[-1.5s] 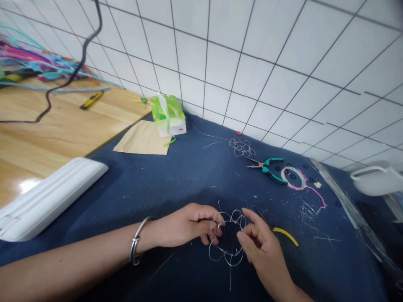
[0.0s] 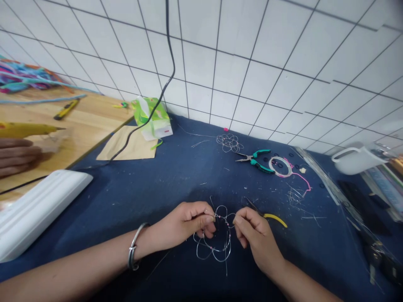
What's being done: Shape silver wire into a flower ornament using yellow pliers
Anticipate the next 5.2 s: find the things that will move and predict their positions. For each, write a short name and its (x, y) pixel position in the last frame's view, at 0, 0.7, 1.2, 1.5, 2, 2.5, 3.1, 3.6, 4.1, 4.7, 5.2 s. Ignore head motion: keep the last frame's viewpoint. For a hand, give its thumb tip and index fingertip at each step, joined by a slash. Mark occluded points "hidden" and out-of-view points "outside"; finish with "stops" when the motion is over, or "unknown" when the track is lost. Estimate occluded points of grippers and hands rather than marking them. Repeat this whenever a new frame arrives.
silver wire flower: (215, 236) (215, 234) (216, 233) (215, 231) (214, 226) (213, 226) (203, 204) (203, 197) (199, 201) (206, 210) (215, 220)
left hand: (214, 217)/(215, 224) (212, 215)/(214, 222) (212, 218)/(214, 222) (210, 215)/(213, 218) (209, 211)/(213, 214) (208, 208)/(211, 212) (194, 189)/(197, 190) (190, 185)/(194, 187) (192, 187)/(196, 189) (201, 195)/(203, 198) (212, 207)/(214, 212)
right hand: (238, 217)/(240, 231) (238, 217)/(240, 232) (239, 216)/(240, 229) (237, 215)/(237, 226) (230, 225)/(231, 232) (228, 225)/(231, 232) (226, 225)/(226, 230) (215, 216)/(215, 217) (230, 224)/(227, 228) (238, 210)/(233, 209) (226, 225)/(219, 220)

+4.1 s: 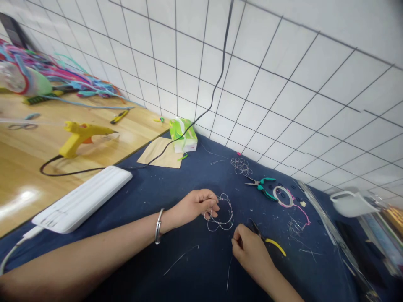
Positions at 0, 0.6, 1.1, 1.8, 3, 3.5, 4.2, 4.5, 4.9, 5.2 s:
silver wire flower: (220, 214) (223, 222) (229, 233) (230, 236) (230, 237) (227, 240) stops
left hand: (216, 201)/(218, 203) (221, 209)/(221, 212) (228, 221)/(228, 226) (227, 226)/(230, 229) (228, 226)/(232, 227) (227, 228)/(231, 230) stops
right hand: (238, 240)/(236, 243) (247, 228)/(243, 227) (237, 239)/(231, 233) (237, 241)/(231, 245) (238, 242)/(230, 245) (235, 242)/(230, 252) (235, 245)/(230, 248) (235, 244)/(229, 244) (233, 244)/(226, 244) (232, 244)/(226, 246)

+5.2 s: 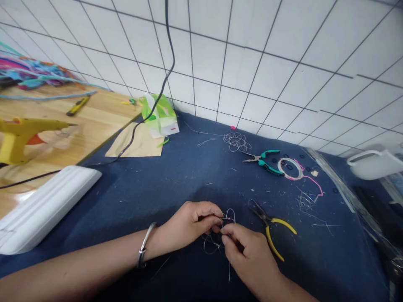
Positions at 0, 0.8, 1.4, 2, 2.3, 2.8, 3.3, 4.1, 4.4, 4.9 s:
silver wire flower: (219, 235) (218, 234) (218, 240) (217, 240) (218, 239) (217, 239) (216, 237) (216, 244) stops
yellow-handled pliers: (269, 222) (269, 222) (269, 222) (269, 222) (268, 224) (252, 246) (237, 245) (235, 257) (245, 254) (239, 246)
right hand: (228, 237)/(221, 240) (234, 239)/(232, 249) (230, 238)/(226, 234) (243, 236)/(243, 220) (268, 238)/(270, 218) (260, 254)/(256, 264) (245, 243)/(239, 259) (243, 250)/(237, 270) (252, 248)/(244, 268) (246, 237)/(241, 258)

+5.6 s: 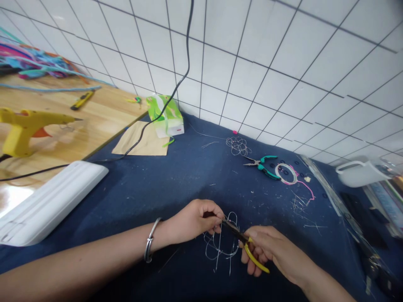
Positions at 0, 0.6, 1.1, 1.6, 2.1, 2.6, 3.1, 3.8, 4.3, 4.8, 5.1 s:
silver wire flower: (222, 237) (220, 239) (219, 241) (219, 241) (218, 241) (218, 240) (215, 243) (210, 248) (207, 251) (207, 253) (206, 258)
yellow-handled pliers: (245, 241) (243, 241) (243, 242) (243, 242) (243, 243) (241, 248) (239, 252) (238, 253) (236, 253) (238, 257) (238, 257)
left hand: (222, 220)/(223, 223) (221, 222)/(222, 225) (221, 225)/(221, 227) (220, 225)/(221, 226) (222, 223)/(222, 225) (222, 223)/(221, 226) (220, 224)/(219, 228) (218, 228)/(219, 233) (215, 229)/(215, 236) stops
right hand: (250, 230)/(243, 247) (247, 233)/(241, 246) (247, 232)/(240, 246) (245, 236)/(241, 246) (245, 240)/(243, 252) (248, 240)/(240, 255) (246, 241)/(237, 258) (244, 243)/(237, 258) (242, 244)/(238, 260) (241, 246)/(238, 261) (242, 249)/(238, 263)

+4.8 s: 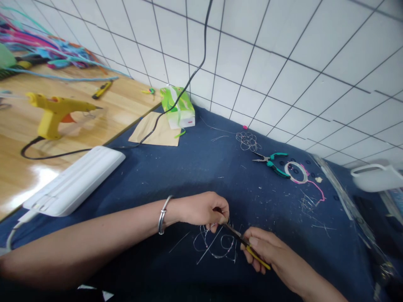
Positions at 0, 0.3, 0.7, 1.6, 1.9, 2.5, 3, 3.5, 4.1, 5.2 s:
silver wire flower: (215, 240) (214, 244) (211, 242) (215, 235) (215, 232) (214, 217) (213, 213) (212, 216) (211, 218) (214, 216)
yellow-handled pliers: (246, 246) (246, 246) (244, 244) (245, 239) (244, 235) (241, 221) (239, 214) (240, 217) (239, 220) (240, 217)
left hand: (224, 220)/(225, 225) (224, 220)/(225, 226) (222, 221)/(224, 227) (229, 215)/(232, 212) (229, 212)/(230, 210) (227, 201)/(227, 199) (224, 196)/(225, 194) (225, 197)/(225, 193) (223, 198)/(224, 195) (222, 202)/(224, 196)
right hand: (249, 237)/(245, 251) (249, 239)/(245, 252) (246, 241)/(244, 254) (249, 238)/(249, 253) (249, 235)/(246, 248) (244, 220)/(244, 231) (241, 214)/(240, 224) (243, 215)/(241, 226) (241, 215)/(238, 228) (243, 217)/(242, 227)

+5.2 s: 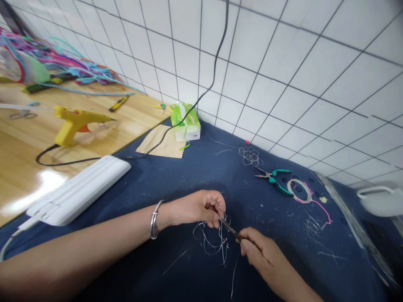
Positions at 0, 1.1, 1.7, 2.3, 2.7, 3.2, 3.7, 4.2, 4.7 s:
left hand: (222, 220)/(225, 214) (223, 218)/(223, 215) (223, 218)/(222, 215) (219, 224)/(224, 213) (221, 226)/(223, 215) (221, 228)/(222, 215) (219, 231)/(224, 216) (219, 235)/(226, 220) (219, 239)/(225, 221)

